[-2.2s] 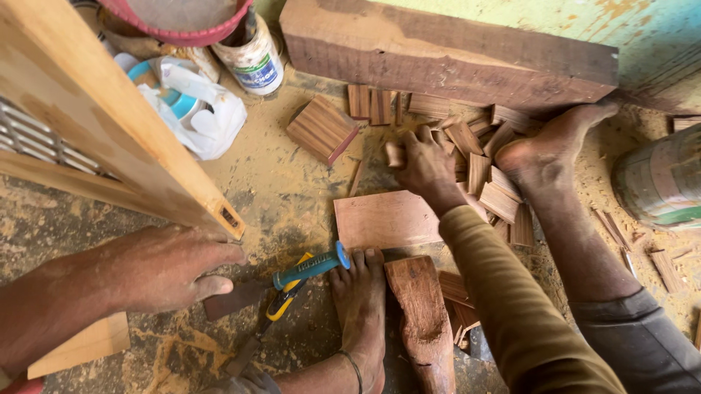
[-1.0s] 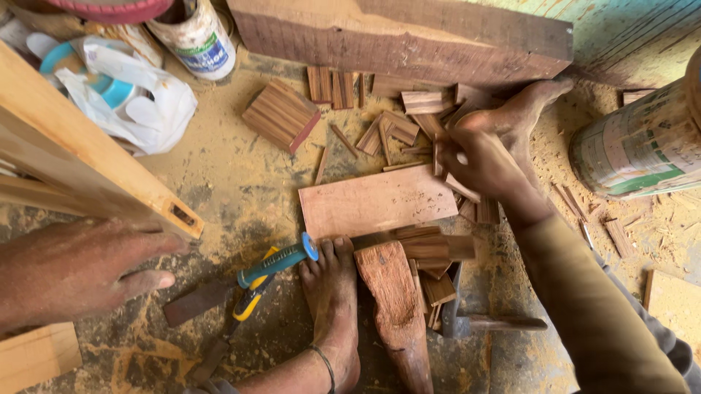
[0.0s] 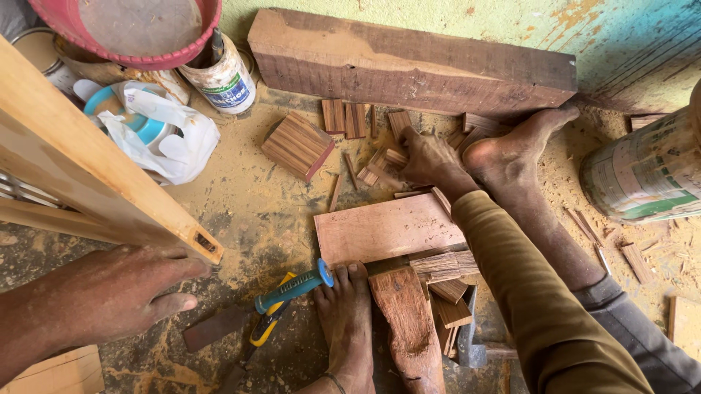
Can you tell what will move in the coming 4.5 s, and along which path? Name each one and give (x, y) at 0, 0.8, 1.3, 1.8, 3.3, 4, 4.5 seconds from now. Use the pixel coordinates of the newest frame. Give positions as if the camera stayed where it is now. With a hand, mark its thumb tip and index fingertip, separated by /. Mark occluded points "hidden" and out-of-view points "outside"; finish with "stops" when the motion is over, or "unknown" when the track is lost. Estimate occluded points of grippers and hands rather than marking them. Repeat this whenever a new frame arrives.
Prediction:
small brown wood tile: (400, 124) (400, 124) (400, 124) (400, 124) (400, 124) (400, 124) (438, 163)
bunch of striped wood tiles: (344, 118) (344, 118) (344, 118) (347, 109) (442, 239) stops
bunch of small wood offcuts: (381, 166) (391, 176) (456, 312) hidden hidden hidden hidden
bunch of dark wood offcuts: (480, 127) (480, 127) (480, 127) (480, 127) (490, 130) (512, 310) (512, 310)
left hand: (193, 306)/(203, 275) (191, 308)/(197, 278) (185, 299)/(193, 270) (187, 305)/(198, 267) (185, 288)/(197, 257) (173, 286)/(186, 257) (357, 281)/(350, 264)
right hand: (403, 173)/(403, 142) (404, 181)/(385, 163) (403, 191)/(401, 173) (334, 116)/(371, 98) (463, 150)/(473, 113) (450, 178)/(451, 165) (446, 173)/(452, 154)

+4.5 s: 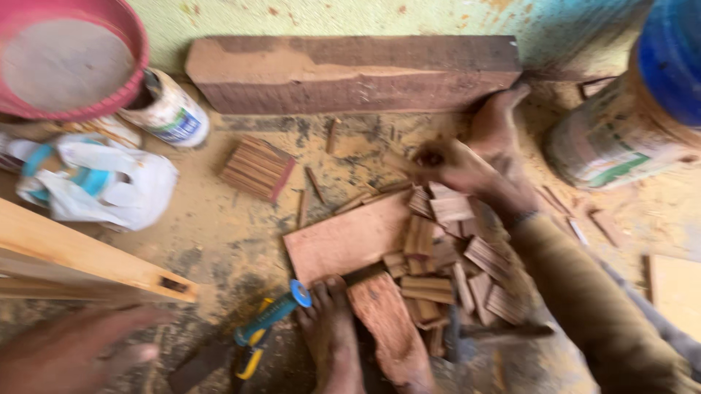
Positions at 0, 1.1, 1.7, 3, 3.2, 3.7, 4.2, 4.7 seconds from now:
thin wood stick: (332, 136) (332, 136) (332, 136) (332, 136) (332, 136) (332, 136) (332, 136) (342, 126)
bunch of wood slivers: (366, 198) (366, 198) (366, 198) (366, 198) (370, 212) (361, 206) (326, 193) hidden
left hand: (342, 296)/(333, 280) (330, 324)/(322, 304) (332, 329)/(318, 307) (236, 342)/(237, 308) (169, 357)/(177, 316) (169, 354)/(177, 313) (177, 345)/(183, 307) (178, 340)/(187, 301)
right hand: (411, 173)/(415, 153) (490, 323)/(459, 277) (430, 300)/(424, 269) (400, 210)/(392, 200) (389, 208)/(389, 201) (380, 195)/(377, 194) (316, 189)/(337, 171) (338, 128)/(347, 149)

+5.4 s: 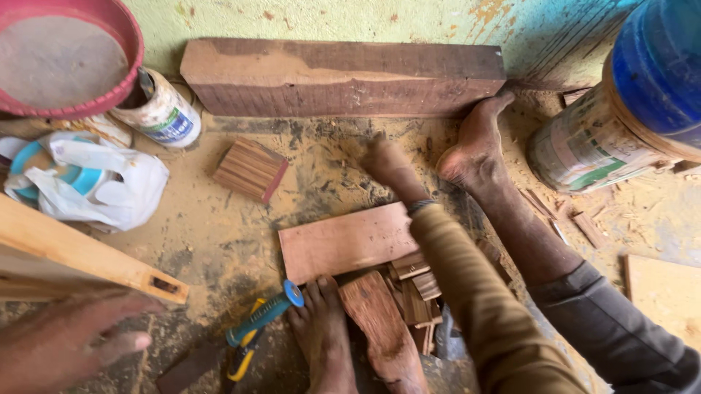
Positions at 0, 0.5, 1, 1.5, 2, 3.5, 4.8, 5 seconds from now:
blue-handled chisel: (233, 336) (233, 336) (233, 336) (233, 336) (233, 336) (258, 325) (267, 353) (265, 359)
small striped wood piece with reddish end: (412, 266) (412, 266) (406, 272) (412, 254) (404, 262) (357, 252) (360, 268) (359, 267)
left hand: (149, 341)/(162, 310) (303, 310)/(284, 285) (342, 315)/(315, 298) (326, 321)/(303, 306) (282, 315)/(267, 271) (284, 357)/(260, 310) outside/(240, 347) outside/(249, 352)
right hand: (370, 158)/(376, 158) (438, 249)/(429, 232) (421, 275)/(411, 260) (427, 247)/(417, 239) (415, 257)/(407, 235) (356, 259)/(353, 240) (362, 252)/(360, 242) (361, 253)/(360, 241)

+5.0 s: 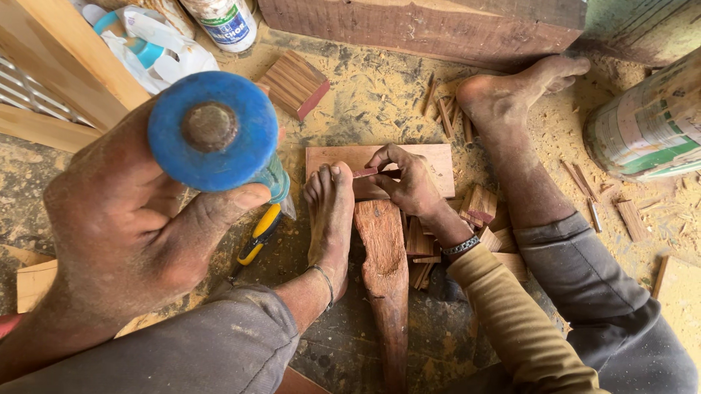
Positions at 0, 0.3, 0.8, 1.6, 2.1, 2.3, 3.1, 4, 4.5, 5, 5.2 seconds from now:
blue-handled chisel: (252, 166) (265, 166) (284, 130) (345, 107) (386, 125) (398, 129) (403, 140) (374, 135) (385, 134) (408, 141) (396, 166)
worn wooden mallet: (384, 270) (384, 270) (384, 270) (402, 311) (558, 287) (568, 291) (597, 305) outside outside outside (528, 243)
left hand: (259, 186)/(234, 121) (268, 188)/(245, 119) (282, 140)/(270, 74) (403, 74)/(382, 87) (450, 99)/(424, 115) (460, 110)/(437, 118) (462, 123)/(445, 126) (434, 107)/(414, 129) (445, 110)/(421, 132) (462, 127)/(449, 123) (459, 138)/(447, 118)
right hand: (373, 180)/(374, 167) (371, 180)/(373, 167) (403, 180)/(405, 164) (479, 307)/(476, 279) (510, 352)/(498, 305) (511, 353)/(513, 304) (523, 349)/(532, 301) (668, 309)/(658, 272) outside/(668, 268) (632, 285)/(641, 233) (548, 326)/(575, 234)

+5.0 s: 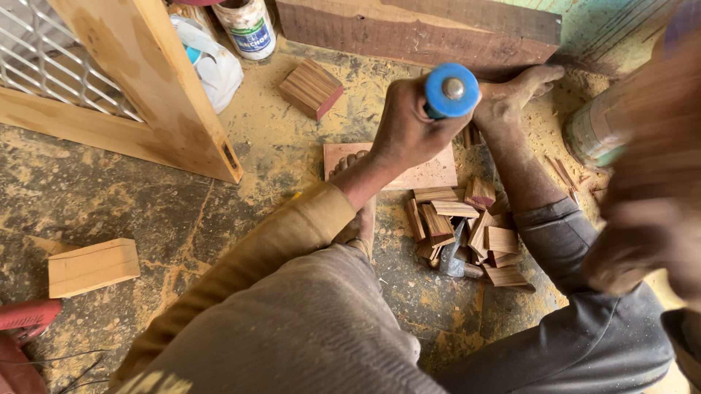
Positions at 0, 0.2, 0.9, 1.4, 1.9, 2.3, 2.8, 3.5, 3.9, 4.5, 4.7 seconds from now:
blue-handled chisel: (433, 115) (421, 138) (412, 120) (415, 117) (415, 120) (414, 112) (400, 140) (403, 115) (406, 116) (395, 119) (391, 122)
worn wooden mallet: (663, 164) (538, 175) (648, 154) (670, 203) (637, 149) (672, 201) (517, 167) (616, 155) (647, 133) (675, 147) (681, 202)
left hand: (474, 104)/(462, 103) (471, 114)/(460, 99) (458, 101)/(437, 118) (460, 106)/(450, 110) (456, 104)/(446, 105) (455, 98)/(442, 108) (440, 118)/(432, 99) (445, 99)/(436, 102) (446, 101)/(438, 99) (437, 98)/(426, 107) (434, 97)/(425, 107)
right hand: (608, 233)/(611, 193) (551, 252)/(567, 177) (616, 249)/(594, 233) (626, 223)/(608, 198) (595, 250)/(594, 207) (600, 245)/(603, 200) (524, 244)/(539, 147) (587, 245)/(588, 197) (631, 243)/(611, 232) (518, 260)/(528, 196) (555, 254)/(566, 190)

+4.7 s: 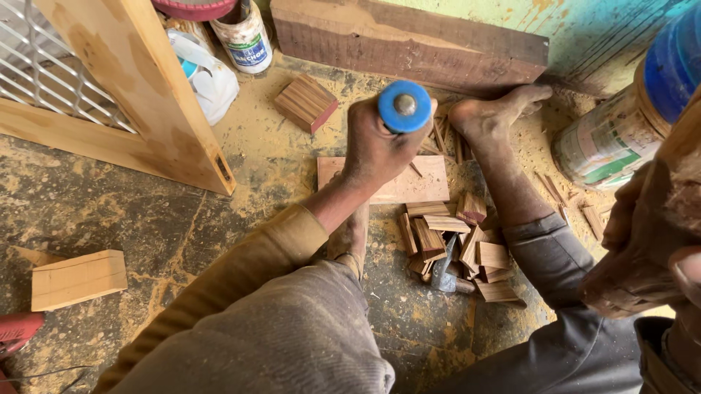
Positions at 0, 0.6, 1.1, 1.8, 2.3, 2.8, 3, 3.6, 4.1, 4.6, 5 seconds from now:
worn wooden mallet: (668, 213) (665, 240) (524, 165) (617, 171) (633, 236) (563, 178) (559, 172) (534, 179) (518, 182) (512, 186) (512, 193)
left hand: (435, 108)/(425, 118) (445, 116)/(437, 118) (428, 122)/(419, 123) (433, 108)/(414, 127) (434, 118)/(422, 127) (422, 118)/(407, 118) (427, 117)/(405, 127) (427, 109)/(404, 126) (423, 110)/(406, 118) (432, 110)/(414, 122) (438, 111)/(416, 126)
right hand: (550, 262)/(560, 201) (563, 239)/(574, 170) (516, 241)/(540, 166) (574, 251)/(609, 193) (564, 239)/(582, 171) (537, 257)/(575, 192) (525, 245)/(564, 197) (513, 243)/(543, 190) (502, 243)/(529, 193) (499, 245)/(522, 198) (497, 245)/(523, 203)

